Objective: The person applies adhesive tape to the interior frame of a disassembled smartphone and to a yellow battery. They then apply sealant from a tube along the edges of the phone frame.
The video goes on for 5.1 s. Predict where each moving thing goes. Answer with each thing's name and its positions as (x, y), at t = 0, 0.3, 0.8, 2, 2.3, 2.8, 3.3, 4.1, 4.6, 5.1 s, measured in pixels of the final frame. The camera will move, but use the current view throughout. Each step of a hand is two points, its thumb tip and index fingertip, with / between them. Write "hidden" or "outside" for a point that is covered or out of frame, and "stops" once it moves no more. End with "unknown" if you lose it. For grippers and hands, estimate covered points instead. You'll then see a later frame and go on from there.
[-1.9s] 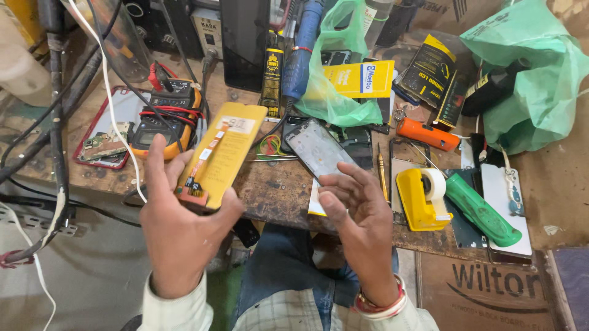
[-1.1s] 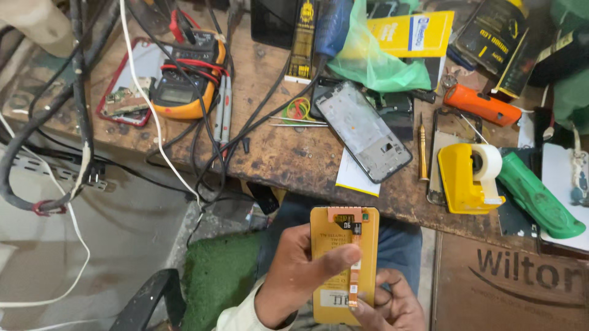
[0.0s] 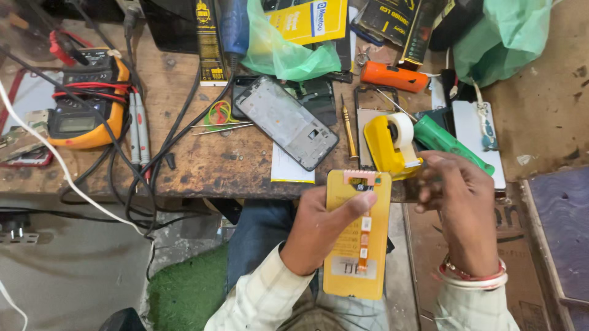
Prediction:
yellow-backed phone display panel: (357, 234) (382, 208) (390, 198) (394, 214) (362, 318) (346, 325) (356, 296) (358, 300) (356, 302) (347, 327)
small piece of white tape: hidden hidden hidden (472, 198) (461, 250) (373, 311) (366, 291) (370, 290) (368, 289) (362, 289)
left hand: (367, 200)/(374, 194) (396, 172)/(403, 169) (404, 159)/(410, 163) (410, 181)/(412, 174) (375, 306)/(377, 295) (360, 322)/(362, 299) (371, 306)/(368, 284) (371, 310)/(373, 278) (370, 310)/(369, 279) (365, 318)/(369, 291)
right hand: (443, 160)/(423, 157) (429, 151)/(417, 157) (430, 152)/(418, 161) (467, 209)/(479, 202) (456, 257)/(472, 243) (385, 326)/(418, 249) (381, 309)/(401, 225) (379, 303)/(414, 222) (376, 300)/(409, 219) (377, 301)/(395, 226)

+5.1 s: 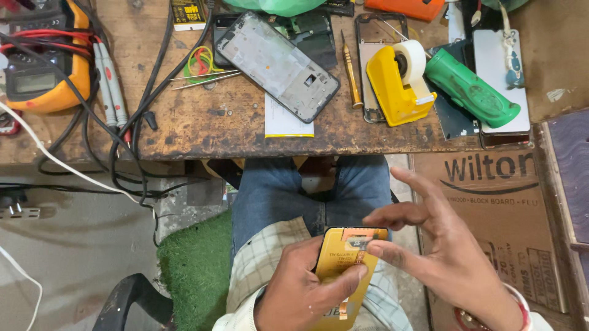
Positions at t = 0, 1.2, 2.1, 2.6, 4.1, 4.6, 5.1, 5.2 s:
yellow-backed phone display panel: (342, 280) (251, 113) (339, 141) (332, 147) (342, 147) (355, 166) (319, 204) (297, 161)
strip of white tape: hidden hidden hidden (423, 93) hidden (462, 178) (448, 220) (443, 211)
left hand: (362, 271)/(366, 243) (283, 108)/(278, 74) (346, 158)/(394, 114) (346, 158)/(382, 117) (362, 158)/(401, 113) (386, 163)/(394, 81) (337, 175)/(350, 158) (319, 132)/(327, 98)
right hand: (374, 253)/(395, 173) (463, 131)/(464, 119) (426, 87)/(415, 98) (449, 92)/(435, 100) (423, 118)/(416, 133) (510, 212)/(465, 189) (461, 264)/(454, 225) (458, 261)/(452, 217)

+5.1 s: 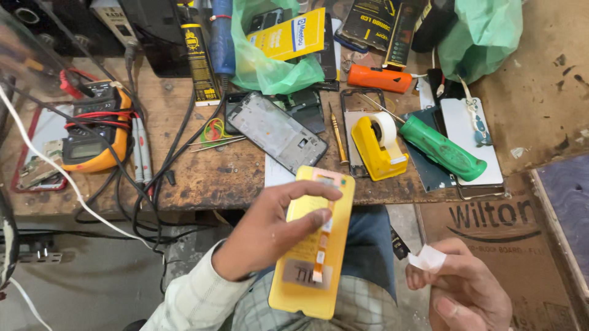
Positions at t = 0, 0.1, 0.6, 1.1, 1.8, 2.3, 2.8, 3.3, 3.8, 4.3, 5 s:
yellow-backed phone display panel: (312, 242) (295, 206) (297, 127) (289, 131) stops
strip of white tape: (427, 259) (423, 251) (393, 261) (380, 260) (370, 256) (383, 273) (400, 281) (400, 281) (404, 275) (406, 271) (401, 270)
left hand: (327, 217)/(338, 204) (312, 183)/(318, 157) (311, 125)/(307, 91) (371, 247)/(367, 246) (364, 251)/(366, 246) (376, 275)/(379, 267) (391, 289)/(392, 268) (392, 292)/(388, 278) (398, 285)/(393, 276) (395, 268)/(397, 261) (395, 257)/(397, 254)
right hand: (442, 300)/(433, 264) (439, 298)/(432, 257) (408, 303)/(400, 265) (390, 299)/(390, 262) (414, 269)/(383, 235) (393, 273)/(399, 258) (410, 285)/(417, 267) (401, 287)/(412, 270) (400, 277)/(416, 268) (401, 273)/(419, 265) (398, 275)/(416, 272)

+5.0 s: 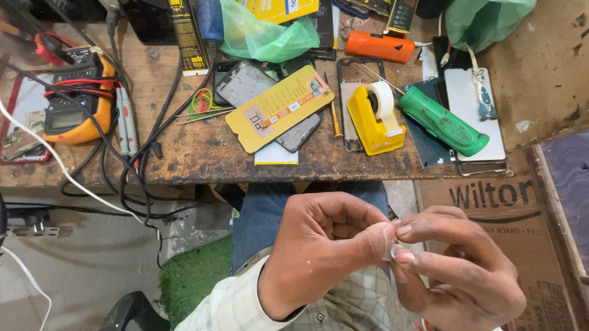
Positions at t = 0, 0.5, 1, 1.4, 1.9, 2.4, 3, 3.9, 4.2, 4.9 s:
strip of white tape: (392, 248) (386, 238) (377, 223) (380, 227) (379, 225) (372, 216) (350, 186) (349, 184) (349, 187) (363, 186)
strip of white tape: hidden hidden hidden hidden hidden (380, 236) (443, 201) outside outside hidden
left hand: (385, 234)/(389, 232) (376, 223)/(382, 219) (366, 201)/(370, 200) (367, 211)/(374, 208) (366, 205)/(373, 200) (356, 196)/(366, 196) (328, 172)/(342, 171) (327, 170)/(338, 171) (329, 172)/(338, 173) (338, 178)/(350, 178)
right hand: (390, 253)/(407, 250) (383, 252)/(399, 251) (372, 247)/(386, 241) (378, 250)/(394, 251) (375, 248)/(391, 249) (370, 250)/(386, 251) (530, 257)/(462, 211) outside outside outside

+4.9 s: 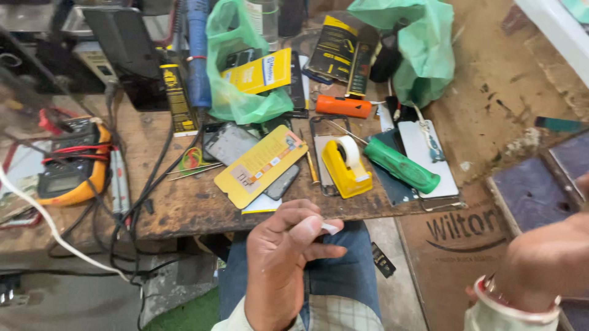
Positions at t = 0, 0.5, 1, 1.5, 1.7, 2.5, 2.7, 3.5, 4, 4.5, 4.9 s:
strip of white tape: (329, 228) (336, 240) (335, 267) (335, 267) (345, 258) (343, 264) (319, 249) (277, 241) (274, 243) (286, 243) (286, 248)
left hand: (308, 224)/(319, 222) (337, 291)/(330, 261) (326, 292)/(332, 291) (324, 290)/(330, 289) (325, 288)/(338, 285) (329, 250)/(329, 244) (313, 239)/(314, 234) (271, 235)/(264, 231) (258, 239)/(249, 236) (233, 239)/(243, 221) (281, 259)/(272, 220)
right hand: (568, 164)/(584, 158) (384, 262)/(343, 262) (353, 266)/(333, 276) (350, 273)/(335, 274) (356, 261)/(346, 263) (362, 265)/(352, 250) (377, 274)/(352, 243) (297, 262)/(300, 243) (289, 256)/(291, 245) (306, 251)/(300, 252) (315, 258)/(312, 255)

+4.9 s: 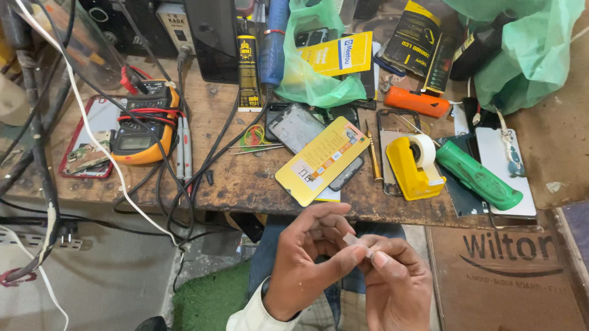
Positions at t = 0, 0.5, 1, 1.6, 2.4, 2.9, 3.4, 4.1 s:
yellow-backed phone display panel: (322, 161) (322, 161) (329, 157) (350, 293) outside outside outside outside
strip of white tape: (355, 243) (368, 245) (381, 234) (373, 277) outside outside outside outside
left hand: (358, 255)/(348, 211) (323, 215)/(314, 182) (332, 192)/(315, 132) (360, 304)/(355, 265) outside/(340, 324) outside/(338, 319) outside/(341, 328) outside
right hand: (381, 258)/(378, 255) (389, 256)/(385, 252) (403, 248)/(395, 244) (382, 289)/(377, 260) outside/(388, 304) outside/(397, 305) outside/(405, 314) outside/(406, 319)

